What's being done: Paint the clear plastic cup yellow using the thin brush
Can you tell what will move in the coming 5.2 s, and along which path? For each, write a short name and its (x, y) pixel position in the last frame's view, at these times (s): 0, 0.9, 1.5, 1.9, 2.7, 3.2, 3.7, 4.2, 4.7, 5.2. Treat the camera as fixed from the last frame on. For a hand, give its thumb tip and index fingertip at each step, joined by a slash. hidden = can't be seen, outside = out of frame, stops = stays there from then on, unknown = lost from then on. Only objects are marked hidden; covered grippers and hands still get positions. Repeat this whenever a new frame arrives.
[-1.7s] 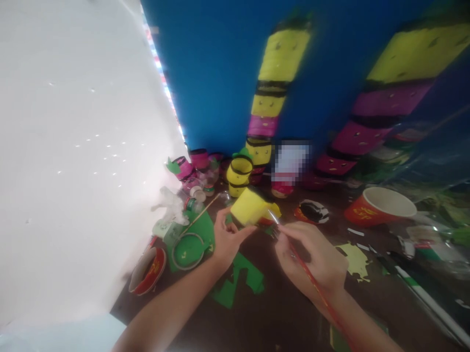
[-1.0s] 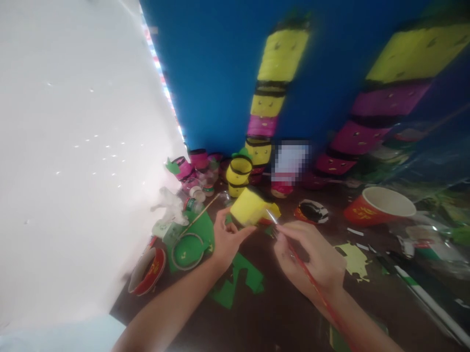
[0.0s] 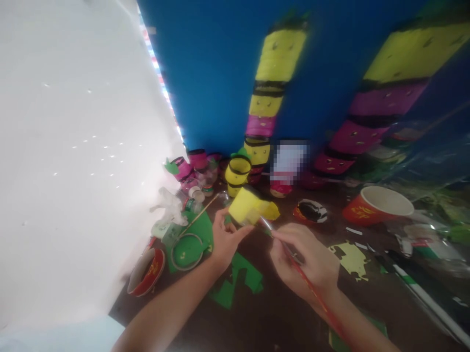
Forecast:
thin red paintbrush: (304, 277) (290, 285) (291, 283) (297, 281) (283, 290) (294, 283) (287, 288) (288, 289) (293, 284) (290, 289)
right hand: (278, 239)/(274, 236) (267, 242)/(261, 237) (268, 241)/(262, 235) (271, 240)/(265, 233) (260, 251)/(254, 246) (267, 245)/(260, 239) (264, 246)/(257, 240) (262, 251)/(255, 247) (265, 245)/(258, 239) (261, 252)/(255, 250)

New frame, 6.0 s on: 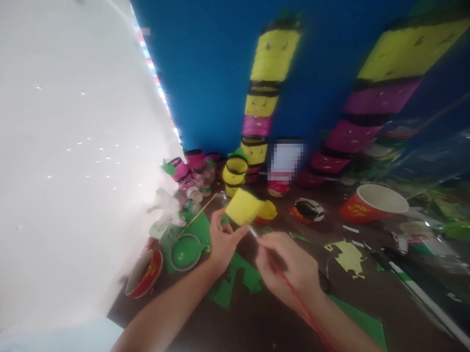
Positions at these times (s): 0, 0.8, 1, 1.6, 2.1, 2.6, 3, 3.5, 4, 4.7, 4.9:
thin red paintbrush: (291, 287) (278, 290) (285, 287) (281, 288) (290, 287) (284, 285) (285, 286) (280, 290) (290, 285) (295, 284) (302, 279)
right hand: (264, 246)/(257, 244) (256, 251)/(250, 250) (260, 249)/(254, 247) (259, 251)/(253, 252) (262, 248)/(255, 244) (259, 248)/(253, 243) (260, 248)/(253, 244) (257, 253)/(250, 251) (263, 247)/(257, 242) (266, 245)/(261, 242) (274, 235)/(269, 228)

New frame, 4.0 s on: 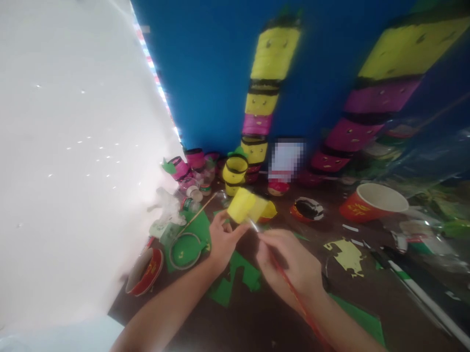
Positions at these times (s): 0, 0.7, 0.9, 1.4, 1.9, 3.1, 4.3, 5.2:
thin red paintbrush: (289, 283) (294, 282) (301, 277) (307, 278) (333, 277) (338, 230) (324, 274) (310, 279)
right hand: (263, 245)/(256, 241) (265, 243)/(260, 240) (274, 233)/(268, 227) (275, 234)/(269, 231) (286, 223)/(283, 218) (281, 212)/(276, 212) (280, 227)/(280, 224) (272, 235)/(270, 237)

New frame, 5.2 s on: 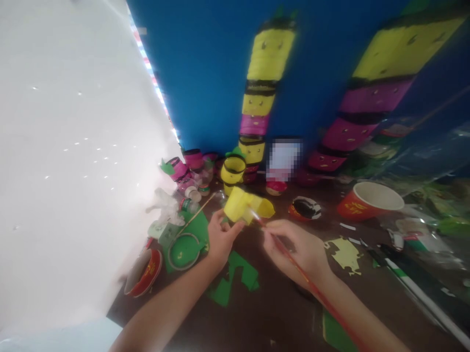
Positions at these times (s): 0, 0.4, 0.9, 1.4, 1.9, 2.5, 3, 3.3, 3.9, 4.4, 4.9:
thin red paintbrush: (307, 278) (309, 276) (306, 277) (309, 275) (312, 276) (312, 276) (311, 276) (309, 277) (313, 277) (310, 282) (318, 276)
right hand: (269, 234)/(268, 236) (274, 232)/(273, 231) (271, 232)/(269, 233) (273, 230)/(271, 229) (276, 229)/(276, 231) (275, 230)/(274, 230) (276, 231)/(274, 232) (275, 234)/(274, 238) (277, 229)/(276, 231) (273, 236)/(273, 240) (278, 229)/(277, 222)

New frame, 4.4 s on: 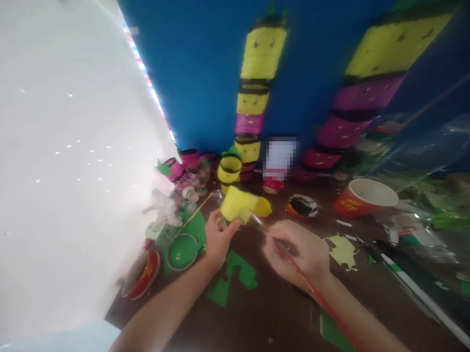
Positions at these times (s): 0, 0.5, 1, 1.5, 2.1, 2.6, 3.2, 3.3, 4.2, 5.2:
thin red paintbrush: (305, 280) (313, 274) (310, 275) (311, 279) (312, 278) (311, 275) (312, 276) (311, 280) (305, 275) (310, 278)
right hand: (268, 234)/(269, 239) (274, 227)/(272, 221) (269, 225)/(269, 221) (270, 227)/(269, 232) (272, 228)/(269, 232) (273, 224)/(271, 227) (272, 225)/(271, 231) (269, 228)/(269, 235) (271, 227)/(267, 224) (271, 230)/(266, 230)

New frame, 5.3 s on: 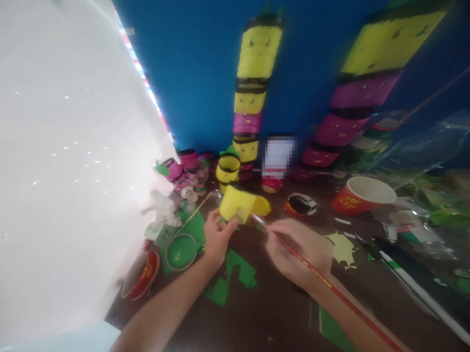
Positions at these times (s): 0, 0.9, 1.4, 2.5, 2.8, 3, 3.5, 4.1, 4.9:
thin red paintbrush: (325, 281) (313, 275) (313, 276) (344, 234) (319, 238) (319, 237) (353, 242) (319, 272) (325, 276)
right hand: (270, 229)/(266, 230) (270, 223)/(266, 221) (273, 224)/(268, 224) (276, 208)/(271, 210) (270, 211)/(265, 212) (270, 211)/(265, 215) (277, 207)/(272, 211) (277, 223)/(267, 217) (274, 228)/(262, 225)

